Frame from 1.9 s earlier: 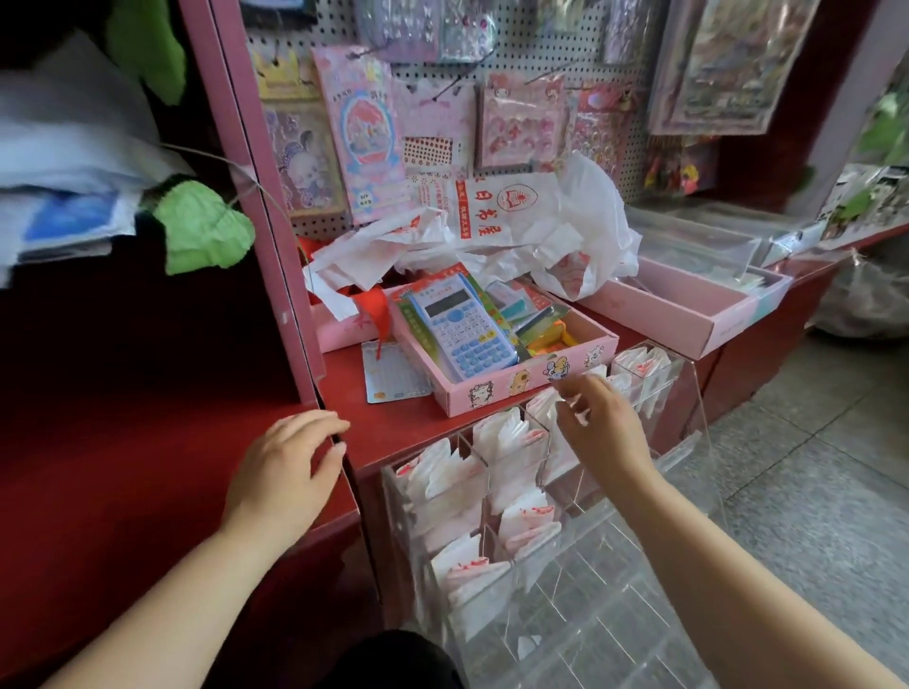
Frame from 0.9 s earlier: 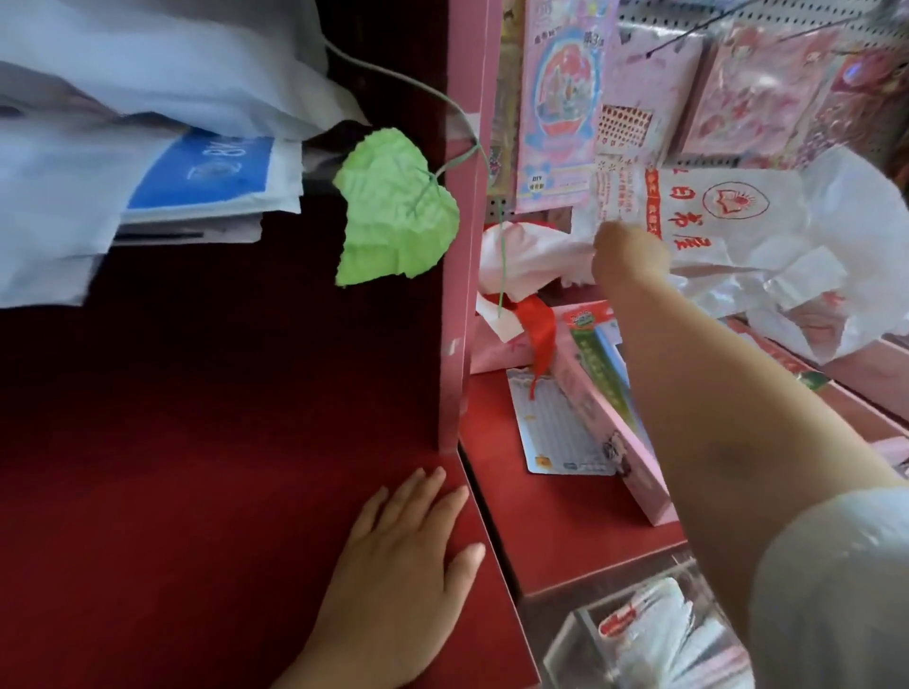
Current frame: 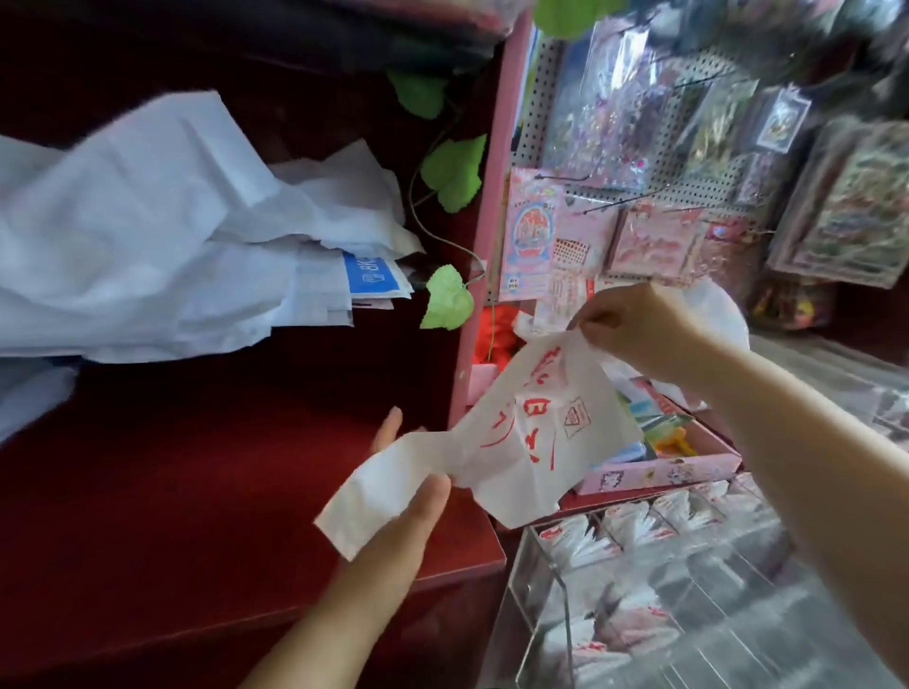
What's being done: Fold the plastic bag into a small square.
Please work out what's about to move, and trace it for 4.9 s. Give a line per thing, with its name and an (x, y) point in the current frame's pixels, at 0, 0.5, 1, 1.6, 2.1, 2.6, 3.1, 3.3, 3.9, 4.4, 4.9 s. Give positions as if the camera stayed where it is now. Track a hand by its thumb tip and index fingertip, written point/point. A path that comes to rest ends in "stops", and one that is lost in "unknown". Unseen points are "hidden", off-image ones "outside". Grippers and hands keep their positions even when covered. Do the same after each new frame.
white plastic bag with red print: (525, 426) (303, 503) (212, 562) (165, 557) (206, 554) (222, 553) (209, 544) (218, 549) (187, 560) (229, 547) (214, 571)
left hand: (474, 419)/(424, 395) outside outside outside/(36, 562) (79, 642)/(118, 613) (126, 623)/(131, 594) (126, 630)/(133, 597) (115, 611)/(139, 602) (4, 661)/(9, 670) outside outside
right hand: (583, 321)/(564, 322) (454, 408)/(432, 407) (334, 474)/(323, 457) (249, 541)/(248, 513) (256, 479)/(269, 485) (220, 500)/(230, 457) (136, 507)/(132, 469) (195, 462)/(206, 427) (373, 558)/(384, 578) (360, 643)/(371, 641) (436, 653)/(377, 630)

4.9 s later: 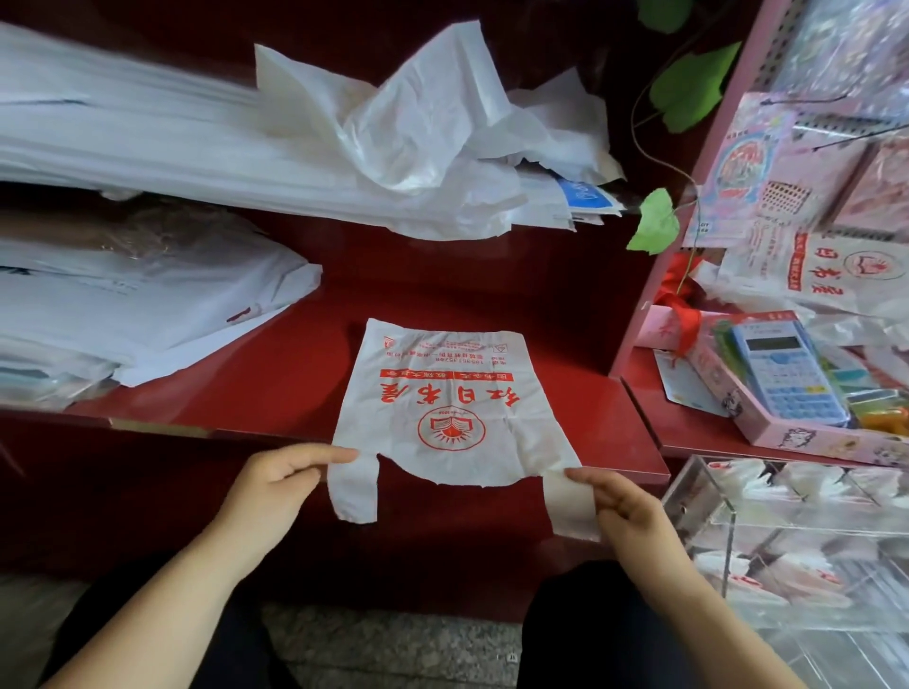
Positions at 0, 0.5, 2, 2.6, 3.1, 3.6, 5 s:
white plastic bag with red print: (449, 405) (453, 397) (456, 374) (455, 376) (455, 379) (456, 374) (485, 406)
left hand: (317, 468)/(355, 451) (342, 395)/(366, 390) (410, 390)/(403, 349) (395, 399)/(409, 362) (392, 402)/(403, 362) (389, 406)/(402, 360) (380, 417)/(370, 441)
right hand: (601, 522)/(560, 484) (573, 429)/(566, 435) (529, 372)/(532, 380) (533, 366)/(537, 381) (553, 379)/(553, 380) (441, 449)/(445, 394) (586, 447)/(569, 446)

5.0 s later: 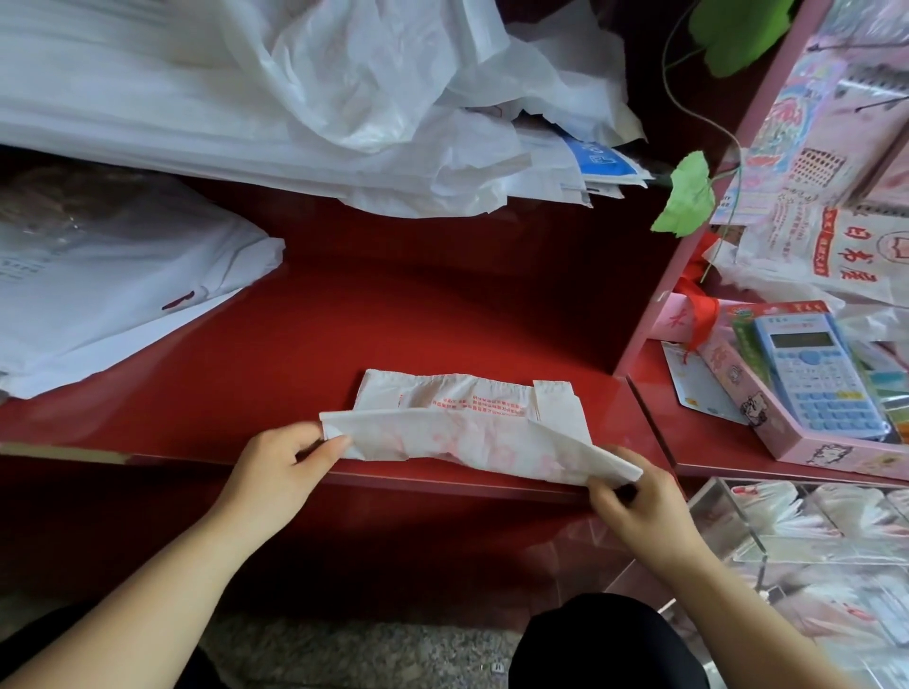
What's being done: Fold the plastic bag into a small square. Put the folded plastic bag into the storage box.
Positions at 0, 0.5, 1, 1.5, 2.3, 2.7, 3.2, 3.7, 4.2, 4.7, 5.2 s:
white plastic bag with red print: (472, 426) (473, 424) (469, 429) (473, 428) (483, 426) (480, 424) (480, 427) (441, 436) (438, 433) (462, 421) (452, 414)
left hand: (342, 436)/(327, 473) (353, 393)/(346, 423) (365, 386)/(354, 381) (421, 397)/(388, 345) (416, 387)/(417, 356) (421, 413)/(426, 369) (426, 414)/(427, 368) (388, 524)/(380, 435) (366, 491)/(391, 488) (428, 439)/(422, 426) (424, 447)/(413, 426)
right hand: (596, 480)/(573, 473) (595, 426)/(592, 431) (590, 431)/(594, 405) (585, 431)/(586, 406) (582, 427)/(580, 405) (527, 408)/(528, 364) (525, 423)/(542, 384) (529, 417)/(516, 398) (427, 515)/(416, 465) (496, 435)/(519, 466) (484, 415)/(484, 429)

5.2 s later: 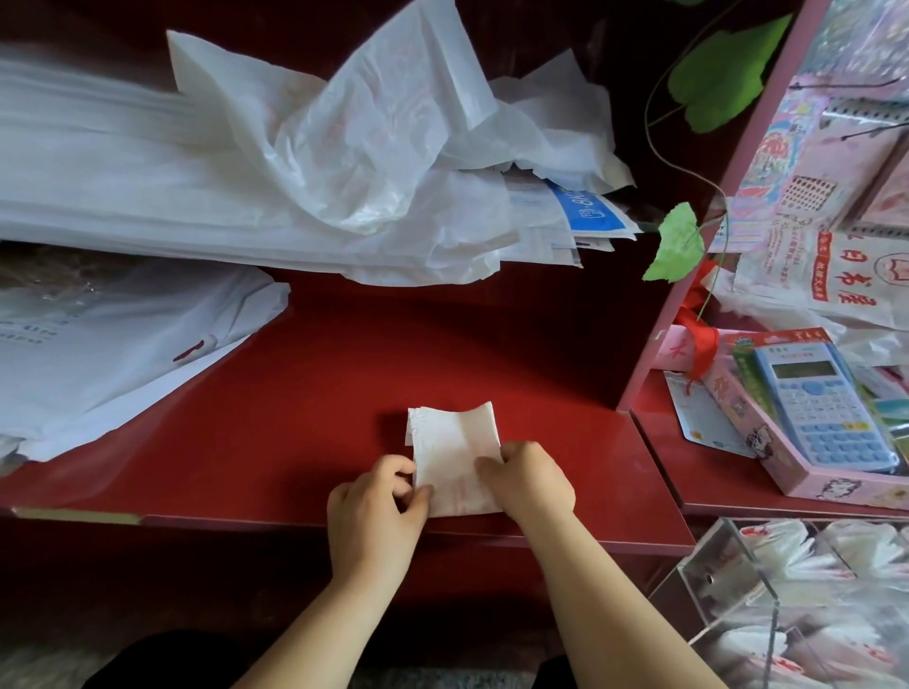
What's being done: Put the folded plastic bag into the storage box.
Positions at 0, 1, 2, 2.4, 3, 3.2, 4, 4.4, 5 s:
white plastic bag with red print: (456, 460) (467, 476) (466, 477) (476, 479) (469, 502) (468, 533) (866, 648) outside outside
left hand: (430, 496)/(418, 476) (451, 596)/(457, 494) (433, 474)/(417, 442) (440, 484)/(454, 475) (474, 560)/(464, 466) (409, 567)/(446, 522) (812, 603)/(810, 617) outside outside
right hand: (488, 460)/(489, 474) (468, 552)/(479, 503) (510, 458)/(513, 437) (503, 476)/(527, 432) (457, 532)/(467, 459) (496, 562)/(476, 537) outside outside outside

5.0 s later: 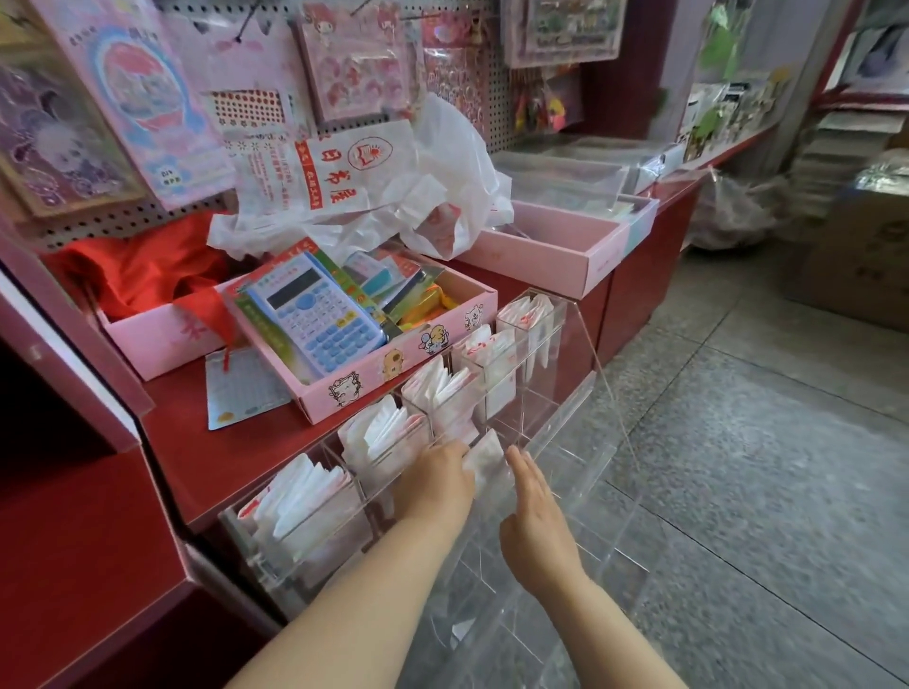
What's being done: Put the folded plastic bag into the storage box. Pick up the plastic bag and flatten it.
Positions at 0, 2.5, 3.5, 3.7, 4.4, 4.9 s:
white plastic bag with red print: (330, 185) hidden (163, 290) stops
white plastic bag with red print: (454, 180) (454, 180) (441, 178) (437, 155) (233, 255) outside

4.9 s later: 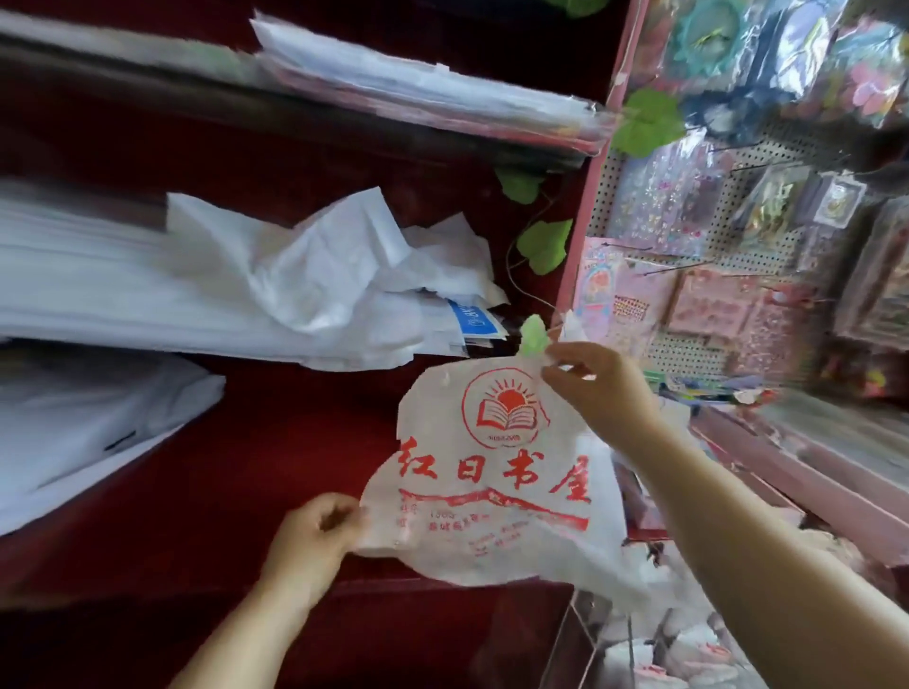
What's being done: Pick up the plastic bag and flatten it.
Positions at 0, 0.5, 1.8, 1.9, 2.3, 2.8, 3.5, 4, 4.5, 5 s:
white plastic bag with red print: (500, 476) (397, 483) (344, 642) (350, 629) (354, 639) (386, 654) (439, 599) (412, 646) (438, 597) (451, 560)
left hand: (368, 508)/(373, 516) (290, 453)/(308, 445) (257, 466)/(270, 452) (244, 460)/(253, 448) (246, 477)/(265, 489) (297, 517)/(322, 520) (336, 566)/(316, 567) (373, 512)/(373, 516) (352, 574)/(358, 570) (339, 587)/(337, 574)
right hand: (538, 366)/(536, 346) (464, 372)/(455, 370) (426, 624)/(409, 612) (450, 595)/(449, 589) (538, 542)/(532, 525) (548, 522)/(529, 488) (461, 452)/(450, 469) (393, 505)/(402, 443) (483, 443)/(483, 469) (540, 440)/(528, 454)

